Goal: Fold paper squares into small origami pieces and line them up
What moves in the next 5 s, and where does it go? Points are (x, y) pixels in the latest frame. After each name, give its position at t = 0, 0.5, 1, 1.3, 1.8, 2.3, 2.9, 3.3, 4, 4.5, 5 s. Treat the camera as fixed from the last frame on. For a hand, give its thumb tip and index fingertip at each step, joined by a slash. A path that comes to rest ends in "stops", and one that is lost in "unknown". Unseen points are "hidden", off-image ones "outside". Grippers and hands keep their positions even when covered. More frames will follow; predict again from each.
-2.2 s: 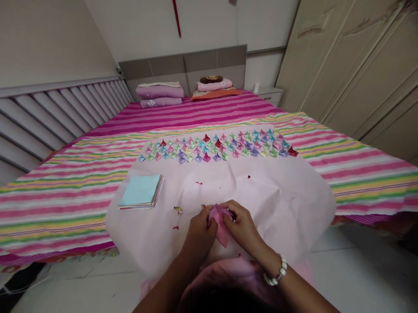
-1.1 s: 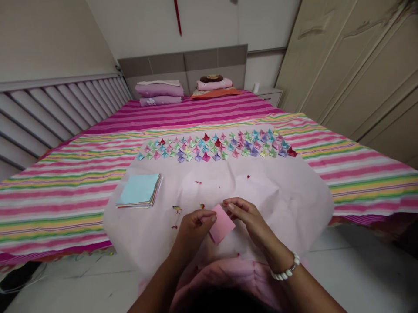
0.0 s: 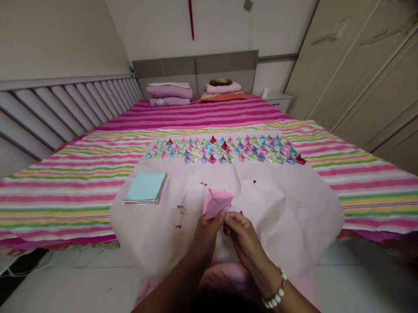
pink origami paper: (217, 203) (214, 207) (216, 206) (221, 212) (223, 209) (225, 209) (224, 212) stops
left hand: (226, 209)/(228, 224) (203, 194)/(209, 190) (215, 204)/(215, 220) (219, 208)/(228, 211) (221, 213)/(219, 197) (217, 219)/(222, 216) (221, 218)/(222, 217) (218, 217)/(217, 203) (219, 218)/(227, 213) (219, 218)/(214, 194) (216, 217)/(213, 206)
right hand: (224, 215)/(223, 220) (221, 218)/(221, 223) (220, 219)/(220, 224) (222, 211)/(220, 211) (223, 217)/(226, 222) (224, 220)/(223, 219) stops

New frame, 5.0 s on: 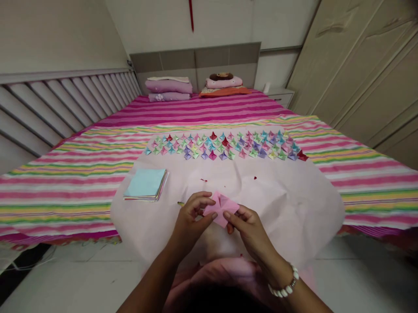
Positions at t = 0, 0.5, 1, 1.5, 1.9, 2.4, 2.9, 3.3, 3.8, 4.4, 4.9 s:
pink origami paper: (221, 209) (222, 208) (223, 209) (222, 210) (222, 213) (219, 215) (218, 223) (218, 212) (214, 208) (227, 221) (228, 224)
left hand: (216, 213)/(213, 202) (216, 213)/(215, 212) (221, 216)/(221, 213) (221, 220)/(226, 207) (221, 218)/(223, 212) (221, 216)/(222, 217) (217, 210)/(215, 216) (226, 216)/(223, 221) (216, 208)/(206, 219) (222, 223)/(220, 228) (222, 224)/(219, 229)
right hand: (224, 211)/(222, 217) (224, 210)/(221, 213) (221, 215)/(221, 214) (220, 219)/(221, 217) (220, 219)/(226, 217) (223, 216)/(224, 217) (222, 216)/(225, 223) (224, 210)/(226, 218) (225, 217)/(233, 226) (228, 209)/(227, 222) (227, 212)/(228, 223)

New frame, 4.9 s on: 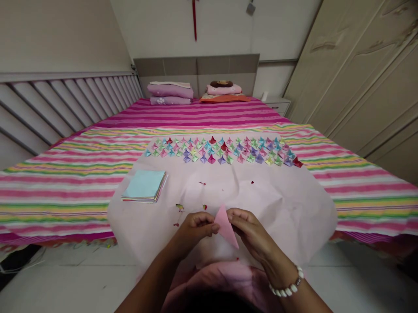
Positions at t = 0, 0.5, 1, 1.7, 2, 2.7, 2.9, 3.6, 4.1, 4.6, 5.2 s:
pink origami paper: (225, 226) (223, 215) (217, 212) (214, 214) (219, 219) (217, 220) (219, 216) (223, 214) (225, 212) (219, 224) (216, 224)
left hand: (220, 226)/(217, 231) (219, 217)/(217, 213) (221, 215)/(224, 223) (217, 214)/(223, 213) (218, 219)/(226, 209) (218, 214)/(212, 205) (218, 212)/(210, 198) (220, 218)/(217, 228) (223, 220)/(223, 227) (222, 227)/(220, 220) (213, 208)/(214, 219)
right hand: (226, 214)/(226, 225) (221, 216)/(220, 220) (223, 215)/(216, 217) (222, 218)/(213, 215) (226, 216)/(217, 214) (222, 221)/(218, 214) (218, 218)/(219, 215) (222, 213)/(222, 216) (225, 212)/(225, 219) (213, 228)/(214, 234) (215, 224)/(223, 232)

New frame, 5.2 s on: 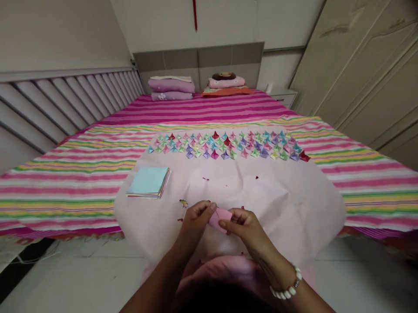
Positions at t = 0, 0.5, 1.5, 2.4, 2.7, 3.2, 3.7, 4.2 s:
pink origami paper: (221, 219) (224, 213) (226, 213) (222, 211) (223, 206) (228, 220) (225, 215) (224, 214)
left hand: (217, 204)/(218, 215) (220, 213)/(222, 209) (225, 216)/(220, 216) (217, 201)/(219, 217) (224, 209)/(222, 222) (227, 227)/(222, 237) (221, 215)/(223, 212) (219, 213)/(225, 213)
right hand: (219, 220)/(227, 227) (222, 214)/(221, 206) (231, 217)/(225, 212) (228, 210)/(230, 192) (230, 208)/(233, 191) (226, 223)/(225, 219) (224, 215)/(227, 217) (226, 215)/(226, 211)

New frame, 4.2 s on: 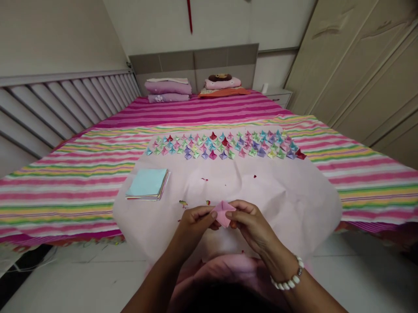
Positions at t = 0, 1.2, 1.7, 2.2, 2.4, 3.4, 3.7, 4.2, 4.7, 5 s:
left hand: (219, 212)/(225, 212) (222, 214)/(221, 215) (212, 204)/(208, 218) (218, 212)/(220, 218) (219, 216)/(223, 220) (223, 212)/(220, 202) (219, 212)/(218, 202) (221, 217)/(224, 213) stops
right hand: (225, 214)/(225, 210) (221, 216)/(223, 218) (221, 216)/(226, 218) (227, 206)/(225, 213) (225, 208)/(226, 215) (222, 212)/(218, 213) (223, 211)/(220, 211) (225, 206)/(221, 207) (222, 217)/(219, 214) (222, 219)/(223, 222)

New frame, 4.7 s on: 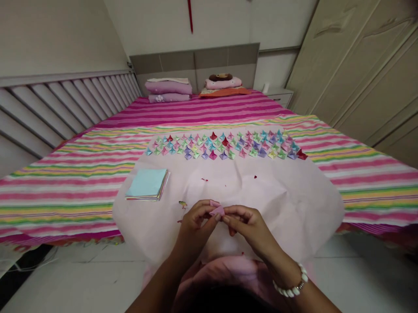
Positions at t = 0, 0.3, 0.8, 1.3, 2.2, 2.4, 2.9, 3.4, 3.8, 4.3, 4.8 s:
pink origami paper: (218, 210) (219, 213) (220, 211) (219, 188) (213, 158) (214, 159) (218, 162) (216, 161) (213, 159) stops
left hand: (220, 214)/(222, 212) (222, 215)/(223, 213) (224, 218)/(228, 216) (221, 193)/(218, 188) (213, 155)/(211, 158) (214, 157)/(214, 158) (215, 160)/(216, 159) (217, 163)/(216, 162) (216, 161)/(214, 158) (214, 157)/(213, 160) (213, 156)/(211, 162)
right hand: (221, 218)/(218, 215) (222, 221)/(222, 223) (228, 221)/(226, 210) (225, 192)/(222, 187) (216, 156)/(213, 157) (214, 155)/(217, 157) (217, 156)/(217, 160) (216, 156)/(217, 162) (214, 159)/(214, 159) (211, 162)/(215, 167) (210, 163)/(215, 169)

